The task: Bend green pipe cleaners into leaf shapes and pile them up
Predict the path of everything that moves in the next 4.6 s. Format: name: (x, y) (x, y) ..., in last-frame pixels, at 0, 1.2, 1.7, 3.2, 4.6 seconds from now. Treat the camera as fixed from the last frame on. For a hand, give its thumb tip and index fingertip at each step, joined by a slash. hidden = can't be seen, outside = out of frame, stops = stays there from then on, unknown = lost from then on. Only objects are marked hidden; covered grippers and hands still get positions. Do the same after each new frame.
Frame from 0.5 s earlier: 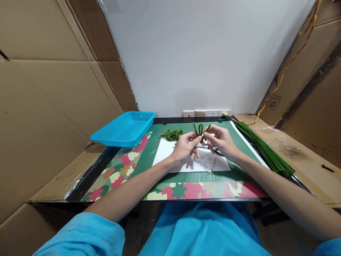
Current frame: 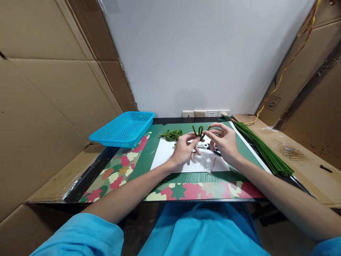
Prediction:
bent green pipe cleaner leaf: (200, 133) (197, 142) stops
left hand: (203, 138)/(204, 135) (200, 137)/(198, 143) stops
right hand: (206, 132)/(210, 128) (198, 140)/(198, 140) (199, 140)/(200, 138) (201, 140)/(200, 138) (202, 140)/(198, 138)

